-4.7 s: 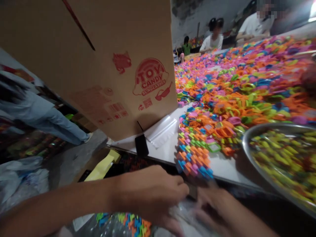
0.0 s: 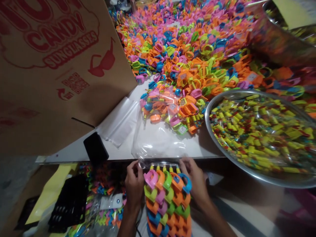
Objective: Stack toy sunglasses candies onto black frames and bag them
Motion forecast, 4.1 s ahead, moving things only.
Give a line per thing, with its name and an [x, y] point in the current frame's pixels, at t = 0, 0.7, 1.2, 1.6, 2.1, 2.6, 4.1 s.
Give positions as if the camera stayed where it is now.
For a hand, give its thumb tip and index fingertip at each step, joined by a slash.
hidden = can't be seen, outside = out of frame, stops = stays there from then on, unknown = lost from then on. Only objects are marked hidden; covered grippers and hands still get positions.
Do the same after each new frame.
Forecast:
black frame stacked with colorful toy candies: [167, 204] [161, 198] [162, 197] [163, 196] [163, 197] [163, 199] [164, 200]
clear plastic bag: [163, 172] [160, 174] [159, 172] [161, 170] [161, 174] [161, 177] [161, 183]
left hand: [140, 165]/[138, 162] [144, 173]/[143, 165] [138, 166]/[145, 156] [137, 159]/[143, 151] [135, 164]/[142, 159] [136, 169]/[139, 167] [141, 196]/[143, 204]
right hand: [179, 161]/[180, 165] [175, 164]/[175, 170] [180, 166]/[172, 158] [178, 159]/[174, 158] [180, 165]/[176, 163] [183, 173]/[180, 171] [179, 188]/[178, 190]

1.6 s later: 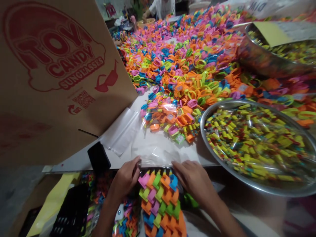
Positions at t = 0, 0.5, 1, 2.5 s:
clear plastic bag: [160, 179] [159, 183] [159, 186] [160, 192]
left hand: [137, 168]/[142, 160] [135, 173]/[142, 167] [135, 178]/[138, 176] [141, 205]/[143, 215]
right hand: [176, 168]/[173, 166] [177, 174]/[174, 172] [179, 182]/[177, 180] [178, 197]/[178, 200]

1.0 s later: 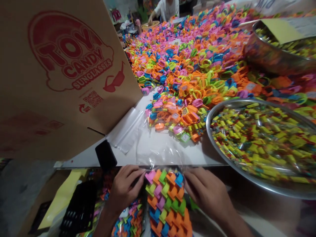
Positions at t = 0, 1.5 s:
clear plastic bag: [164, 183] [165, 191]
left hand: [141, 174]/[144, 173] [147, 202]/[148, 212]
right hand: [185, 179]/[183, 177] [184, 196]/[183, 199]

